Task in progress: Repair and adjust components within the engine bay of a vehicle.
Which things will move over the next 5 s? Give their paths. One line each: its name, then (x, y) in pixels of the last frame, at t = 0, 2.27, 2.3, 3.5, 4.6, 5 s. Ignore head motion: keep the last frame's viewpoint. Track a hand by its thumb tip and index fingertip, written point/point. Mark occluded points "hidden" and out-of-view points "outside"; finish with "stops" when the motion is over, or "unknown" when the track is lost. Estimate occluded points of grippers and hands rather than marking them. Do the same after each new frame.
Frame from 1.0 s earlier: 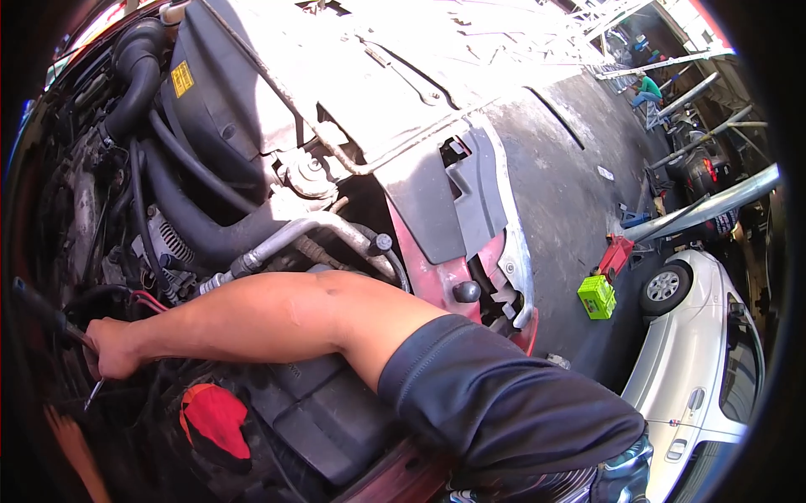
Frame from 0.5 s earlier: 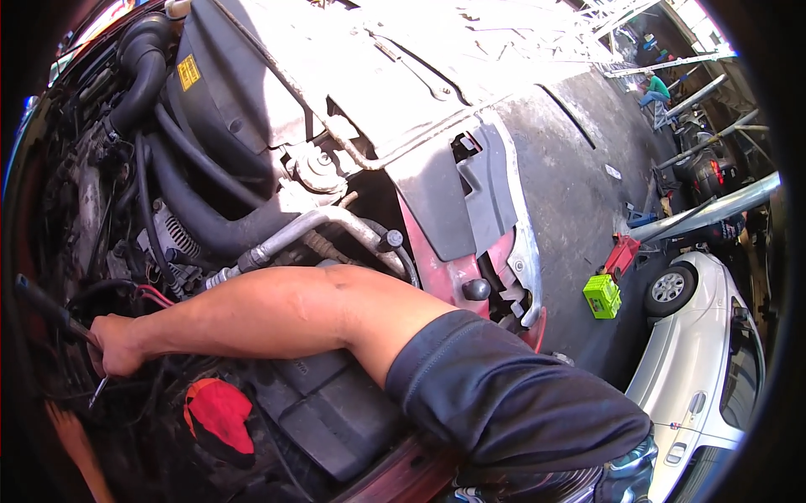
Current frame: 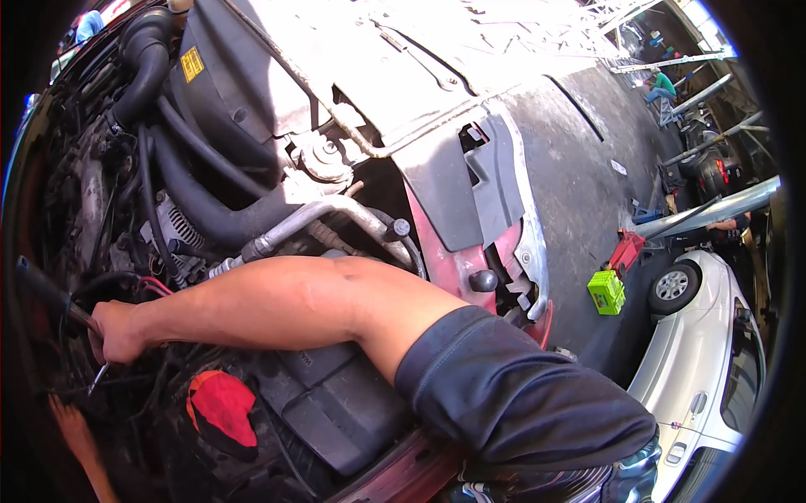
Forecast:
ratchet wrench with black and blue handle and socket extension: (71, 308) (77, 333) (80, 329) (54, 341) (61, 383) (92, 411)
right hand: (119, 360)/(110, 362) (125, 391)/(125, 389) (128, 395)/(128, 393) (89, 386)/(87, 386) (93, 394)/(88, 397) (101, 398)/(96, 402)

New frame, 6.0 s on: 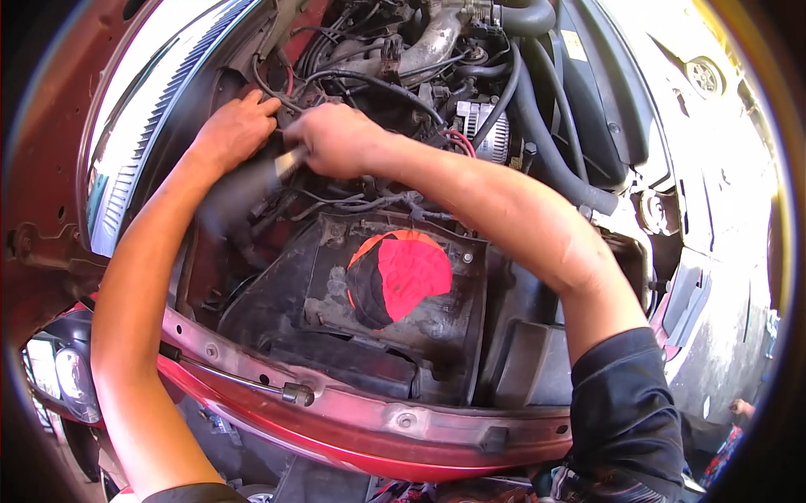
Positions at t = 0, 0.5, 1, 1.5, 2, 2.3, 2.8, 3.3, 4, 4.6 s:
ratchet wrench with black and blue handle and socket extension: (273, 170) (281, 94) (296, 216) (291, 98) (283, 79) (300, 57) (321, 46) (287, 83) (335, 57) (284, 98)
left hand: (259, 138)/(259, 132) (261, 138)/(261, 129) (261, 132)/(264, 126) (253, 130)/(267, 112) (237, 89)/(238, 83) (235, 97)/(247, 82) (241, 98)/(245, 92) (238, 98)/(247, 85) (244, 99)/(245, 98) (257, 114)/(257, 107)
right hand: (303, 146)/(289, 144) (294, 144)/(285, 135) (313, 156)/(301, 152) (313, 119)/(301, 112) (307, 117)/(301, 104) (306, 109)/(309, 103) (303, 113)/(304, 120) (305, 136)/(307, 122) (304, 130)/(303, 131) (316, 129)/(303, 123)

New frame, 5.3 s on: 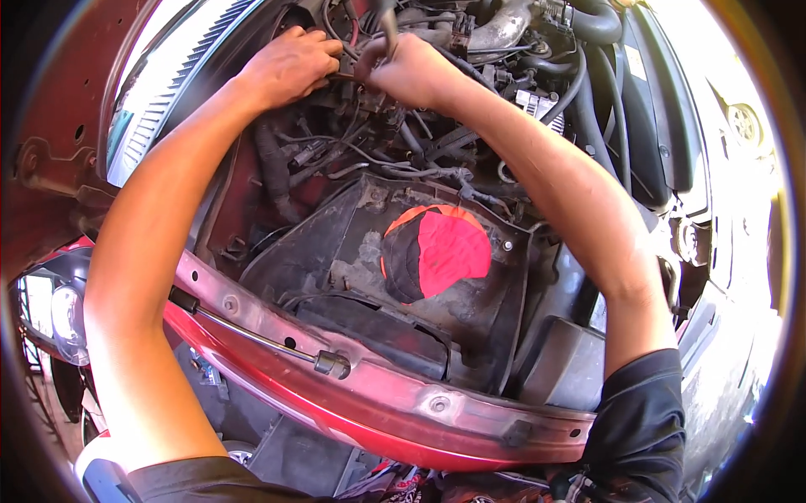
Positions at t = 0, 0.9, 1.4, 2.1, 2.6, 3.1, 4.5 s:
ratchet wrench with black and blue handle and socket extension: (387, 18) (347, 155) (385, 24) (359, 61) (401, 28) (478, 158) (466, 177)
left hand: (318, 83)/(321, 73) (315, 86)/(321, 74) (314, 86)/(316, 79) (302, 77)/(318, 64) (299, 66)/(309, 58) (300, 88)/(297, 82) (290, 84)/(289, 79)
right hand: (377, 81)/(357, 76) (366, 112)/(358, 105) (365, 94)/(345, 86) (366, 99)/(352, 91) (387, 87)/(377, 85) (481, 210)/(468, 203) (477, 237)/(459, 227)

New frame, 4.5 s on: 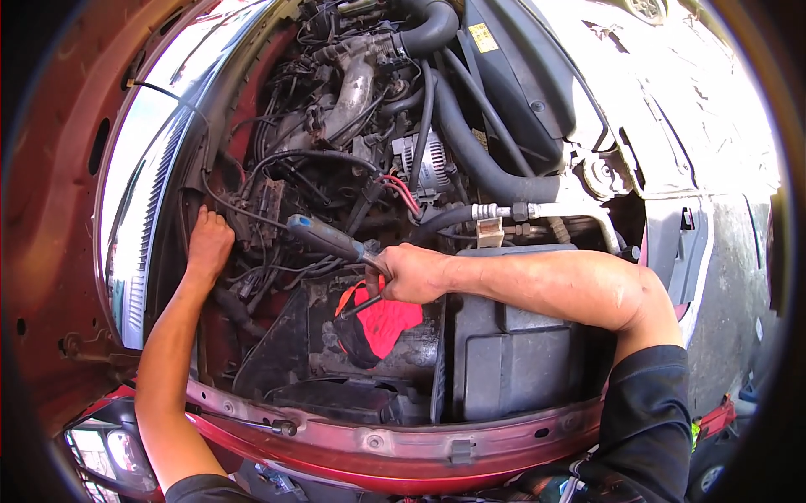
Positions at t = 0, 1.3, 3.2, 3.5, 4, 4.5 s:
ratchet wrench with black and blue handle and socket extension: (360, 253) (357, 259) (236, 192) (204, 159) (213, 170) (234, 184)
left hand: (221, 233)/(219, 228) (223, 235)/(216, 224) (192, 210)/(202, 196) (206, 214)/(213, 202) (272, 245)/(250, 228) (295, 277)/(290, 244)
right hand: (391, 295)/(376, 294) (397, 297)/(384, 296) (263, 213)/(256, 205) (241, 192)/(243, 187) (253, 197)/(249, 196) (266, 215)/(260, 214)

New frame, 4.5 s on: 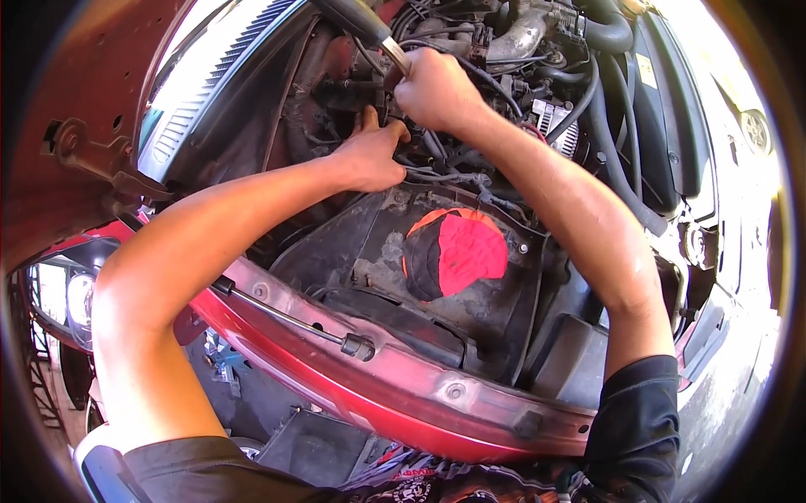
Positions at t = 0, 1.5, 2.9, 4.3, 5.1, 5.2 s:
ratchet wrench with black and blue handle and socket extension: (387, 43) (416, 62) (402, 166) (407, 82) (492, 174) (478, 192)
left hand: (393, 170)/(399, 135) (347, 86)/(342, 89) (347, 85)/(340, 83) (348, 80)/(346, 81) (329, 82)/(324, 78) (329, 81)/(326, 73)
right hand: (407, 91)/(395, 87) (410, 102)/(396, 97) (416, 113)/(398, 105) (402, 106)/(390, 96) (491, 231)/(477, 225) (488, 243)/(472, 237)

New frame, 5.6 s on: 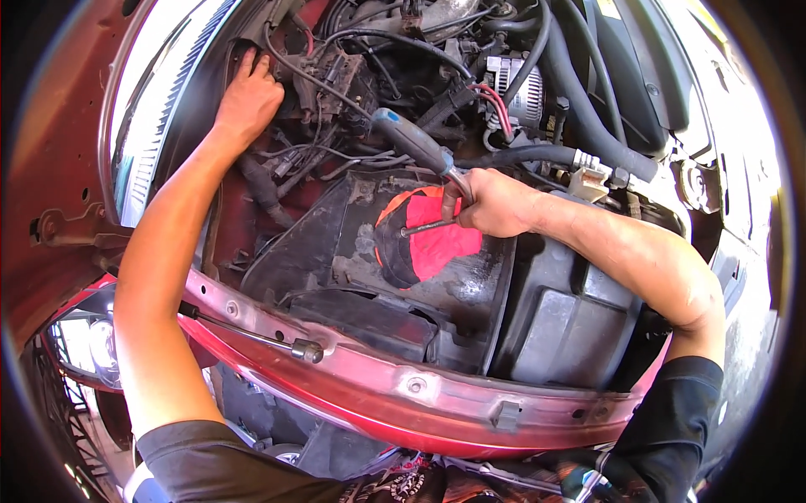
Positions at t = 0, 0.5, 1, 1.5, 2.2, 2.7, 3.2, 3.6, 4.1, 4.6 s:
ratchet wrench with black and blue handle and socket extension: (450, 171) (407, 51) (337, 54) (343, 26) (341, 75) (333, 54) (340, 43) (334, 50) (341, 158) (296, 122)
left hand: (269, 93)/(264, 92) (220, 105)/(228, 87) (169, 116)/(173, 111) (187, 119)/(189, 116) (267, 109)/(265, 105) (290, 97)/(287, 97) (297, 92)/(296, 96) (295, 94)/(292, 98) (298, 91)/(297, 92) (283, 98)/(284, 100)
right hand: (467, 224)/(453, 217) (394, 121)/(380, 114) (341, 94)/(331, 89) (337, 91)/(326, 84) (345, 95)/(334, 91) (341, 94)/(328, 91) (342, 94)/(331, 87) (346, 99)/(327, 94) (349, 105)/(332, 103) (325, 114)/(312, 108)

